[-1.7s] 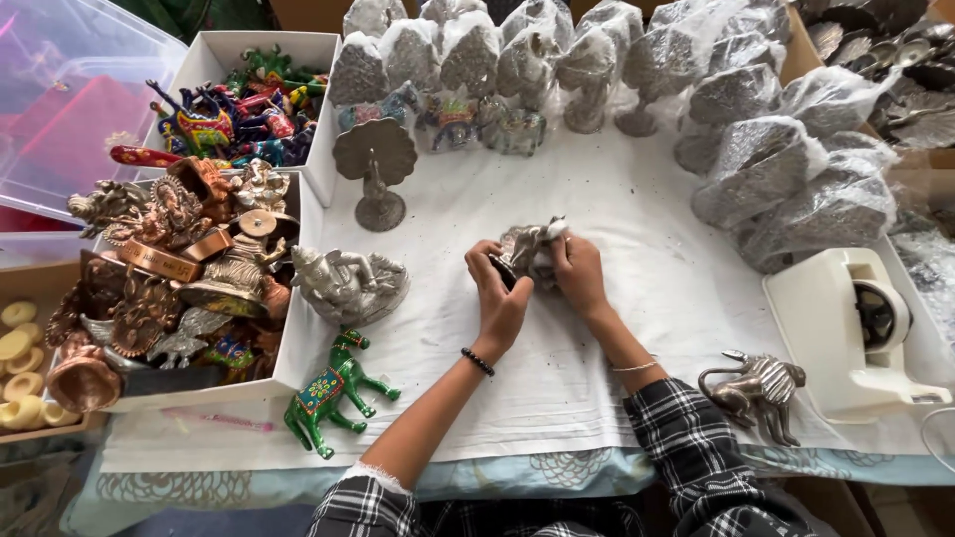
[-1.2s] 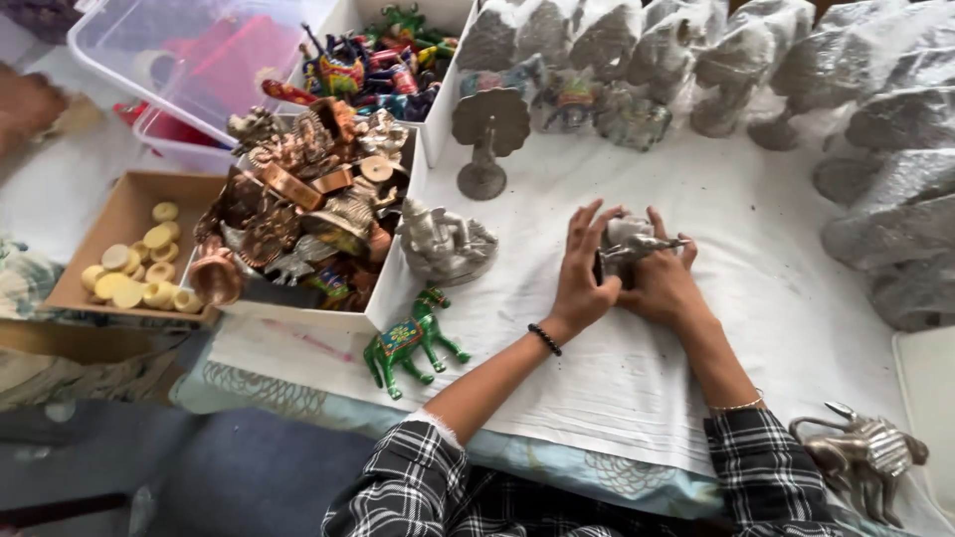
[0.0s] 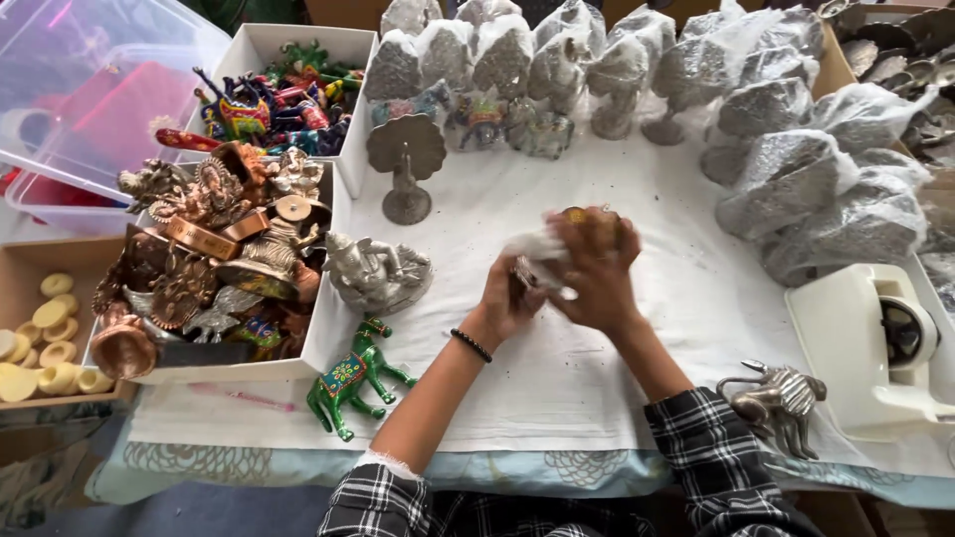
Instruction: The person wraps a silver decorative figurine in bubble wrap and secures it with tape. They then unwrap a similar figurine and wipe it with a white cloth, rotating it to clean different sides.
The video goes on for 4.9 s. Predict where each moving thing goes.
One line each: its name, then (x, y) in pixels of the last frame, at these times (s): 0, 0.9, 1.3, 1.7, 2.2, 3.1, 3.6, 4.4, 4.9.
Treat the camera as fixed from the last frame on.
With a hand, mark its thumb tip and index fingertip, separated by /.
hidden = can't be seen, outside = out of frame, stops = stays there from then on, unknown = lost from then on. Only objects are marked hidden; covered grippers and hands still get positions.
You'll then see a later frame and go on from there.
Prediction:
silver peacock figurine: (564, 254) (556, 227) (569, 241) (561, 238) (571, 253) (595, 257) (585, 268) (584, 263) (588, 260)
white wiping cloth: (537, 255) (507, 305) (609, 241) (616, 224) (602, 247) (531, 269) (639, 222) (617, 220) (652, 229)
left hand: (523, 239)/(530, 257) (510, 257)/(528, 257) (534, 257)/(530, 265) (523, 256)/(548, 257) (551, 271)/(538, 261) (541, 267)/(542, 264) (557, 276)/(544, 265) (551, 287)/(531, 250) (540, 257)/(539, 243)
right hand: (534, 281)/(545, 251) (517, 293)/(514, 290) (627, 221)/(641, 219) (552, 285)/(525, 242) (591, 231)/(587, 216) (534, 270)/(547, 263) (671, 214)/(650, 235) (618, 215)/(597, 208) (680, 205)/(636, 197)

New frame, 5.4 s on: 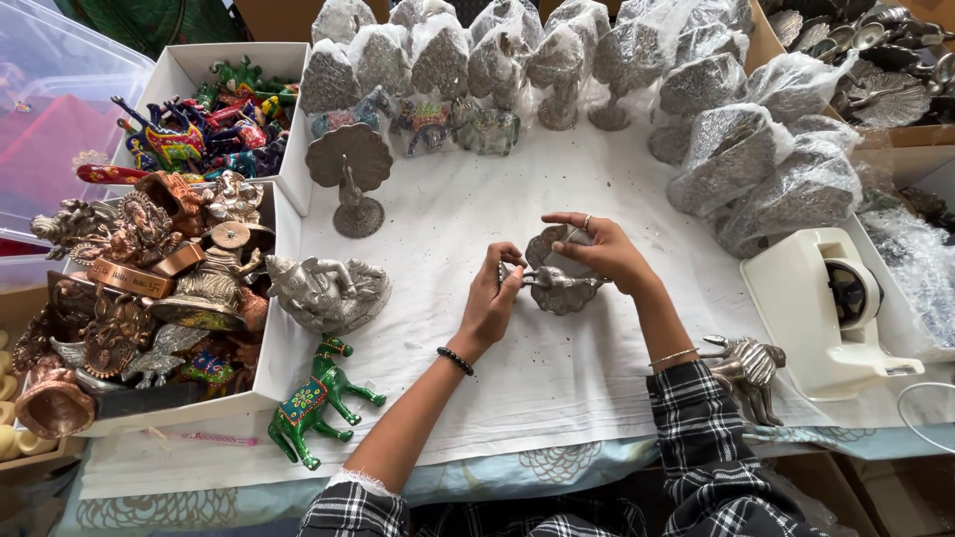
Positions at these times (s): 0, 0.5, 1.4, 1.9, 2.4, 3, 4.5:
silver peacock figurine: (555, 277) (550, 278) (550, 279) (537, 281) (498, 219) (476, 249) (582, 295)
white wiping cloth: (571, 254) (561, 253) (560, 244) (539, 240) (507, 273) (513, 277) hidden
left hand: (521, 269)/(518, 256) (512, 261)/(514, 255) (511, 259)/(515, 246) (500, 264)/(488, 251) (460, 253)/(449, 239) (475, 249)/(490, 235) (499, 252)/(528, 285)
right hand: (553, 252)/(542, 220) (555, 225)/(542, 224) (561, 217)/(547, 214) (547, 219)/(538, 214) (511, 248)/(504, 258) (529, 249)/(518, 240) (587, 213)/(583, 241)

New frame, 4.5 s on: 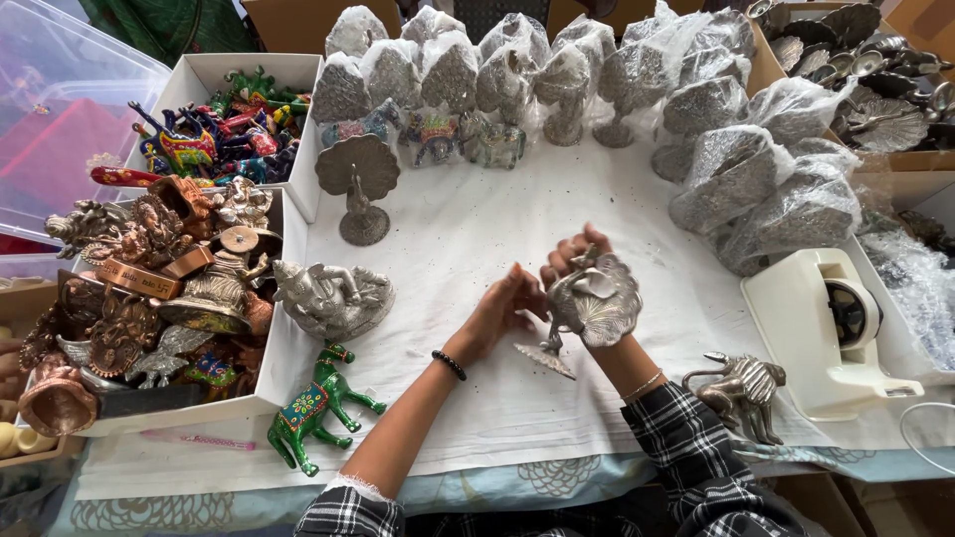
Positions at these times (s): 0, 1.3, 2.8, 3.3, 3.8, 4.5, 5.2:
silver peacock figurine: (585, 304) (512, 284) (504, 283) (501, 275) (493, 269) (489, 264) (492, 272)
white wiping cloth: hidden (507, 236) hidden (506, 277) (464, 309) (477, 312) (489, 321)
left hand: (503, 261)/(531, 294) (500, 279)/(535, 274) (449, 250)/(515, 245) (469, 252)/(518, 266) (442, 250)/(509, 247) (438, 257)/(521, 267) (441, 250)/(509, 247)
right hand: (590, 223)/(586, 250) (531, 255)/(517, 235) (573, 241)/(540, 228) (485, 297)/(495, 294) (458, 335)/(477, 323) (472, 308)/(483, 301) (514, 290)/(500, 307)

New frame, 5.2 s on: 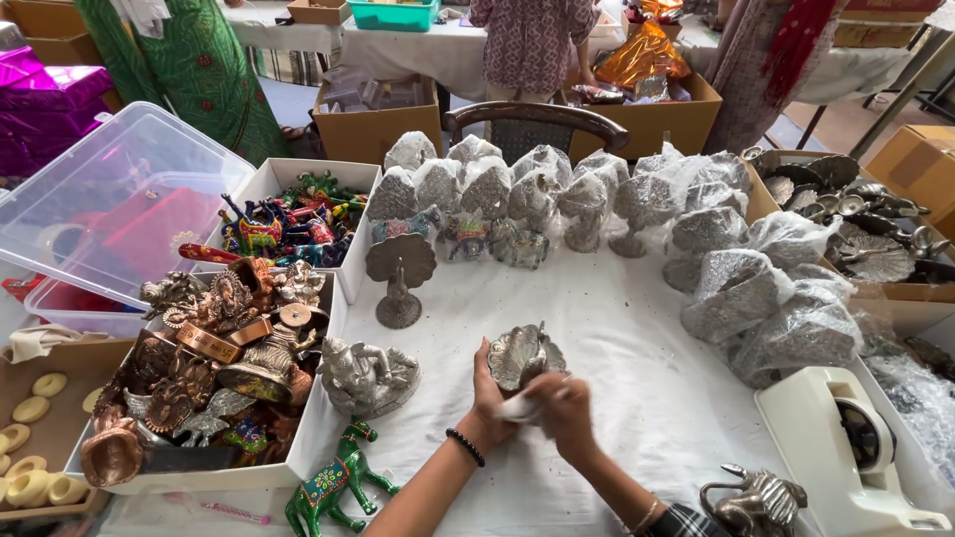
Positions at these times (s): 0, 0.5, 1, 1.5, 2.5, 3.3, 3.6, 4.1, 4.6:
silver peacock figurine: (524, 361) (543, 383) (555, 399) (557, 390) (562, 392) stops
white wiping cloth: (518, 407) (553, 348) (597, 352) (582, 342) (570, 351) (587, 370) (584, 367) hidden hidden
left hand: (480, 336)/(541, 339) (519, 337)/(568, 352) (527, 346)/(574, 363) (531, 340)/(580, 359) (536, 351)/(578, 373) (550, 353)/(581, 370) (548, 352)/(580, 370) (555, 355)/(578, 366) (555, 360)/(578, 373)
right hand: (544, 379)/(528, 395) (555, 346)/(550, 337) (620, 329)/(577, 345) (626, 327)/(580, 330) (601, 332)/(564, 346) (577, 338)/(570, 362) stops

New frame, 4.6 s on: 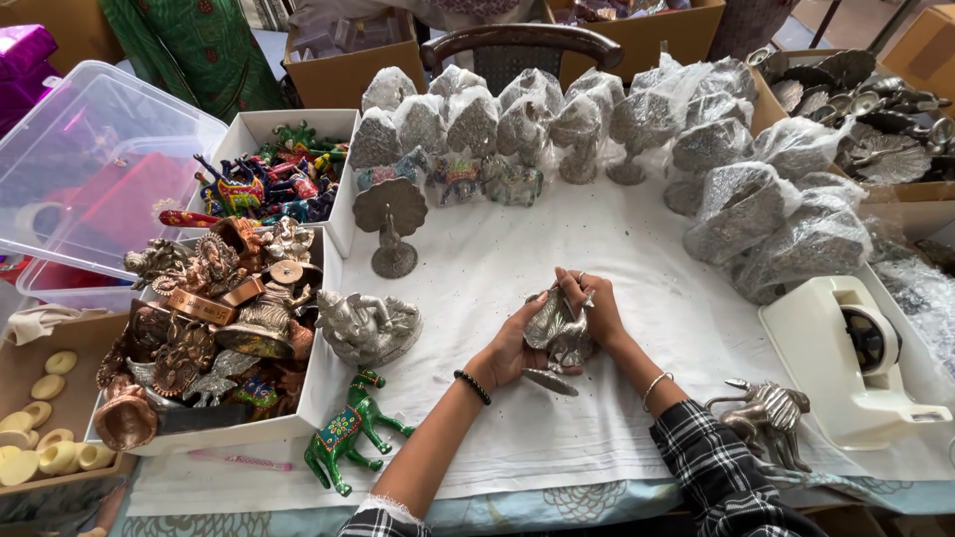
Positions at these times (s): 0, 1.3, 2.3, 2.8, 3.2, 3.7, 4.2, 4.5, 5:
silver peacock figurine: (557, 328) (540, 318) (543, 316) (543, 317) (545, 328) (542, 316) (527, 312) (528, 305) (516, 298)
white wiping cloth: hidden hidden hidden hidden (533, 305) (590, 273) (571, 300) (558, 317) (537, 347)
left hand: (542, 294)/(566, 305) (500, 276)/(545, 275) (509, 276)/(548, 281) (508, 278)/(547, 281) (520, 276)/(550, 286) (502, 277)/(551, 281) (492, 280)/(517, 275) (487, 275)/(526, 272) (481, 282)/(502, 265)
right hand: (559, 268)/(556, 293) (542, 270)/(539, 265) (541, 274)/(539, 273) (541, 275)/(539, 273) (528, 303)/(520, 260) (606, 242)/(567, 249) (549, 269)/(538, 289) (561, 265)/(553, 278) (524, 288)/(514, 295)

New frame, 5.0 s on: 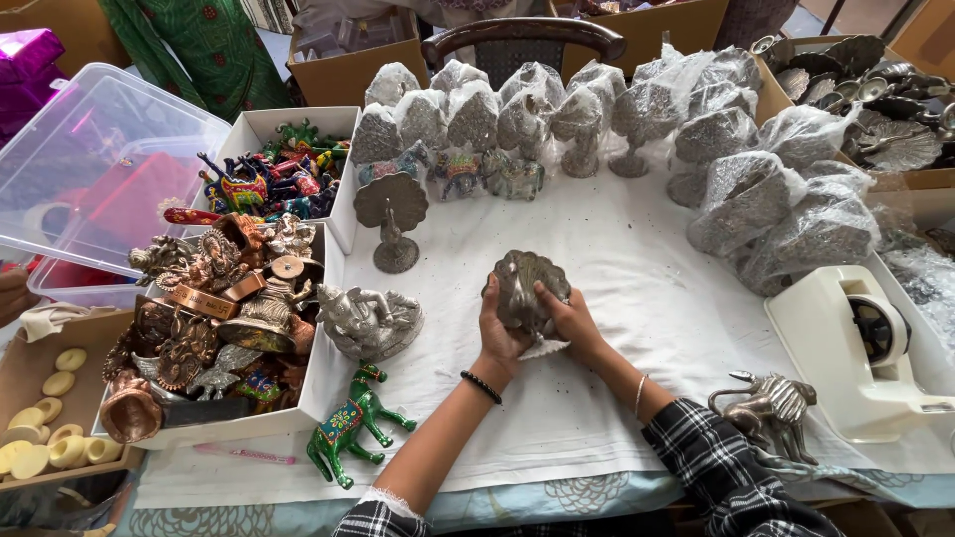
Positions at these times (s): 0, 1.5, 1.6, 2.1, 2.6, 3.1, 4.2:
silver peacock figurine: (528, 295) (539, 305) (542, 308) (541, 307) (546, 309) (542, 304) (558, 322)
white wiping cloth: (549, 345) (537, 261) (539, 264) (569, 273) (552, 264) (534, 254) (587, 308)
left hand: (494, 280)/(514, 263) (490, 277)/(539, 274) (492, 277)/(541, 273) (494, 276)/(541, 274) (502, 275)/(547, 276) (496, 274)/(541, 269) (544, 294)/(565, 295)
right hand: (536, 286)/(527, 292) (559, 277)/(549, 264) (561, 273)/(555, 267) (560, 271)/(557, 270) (573, 265)/(565, 272) (563, 273)/(550, 247) (580, 265)/(550, 269)

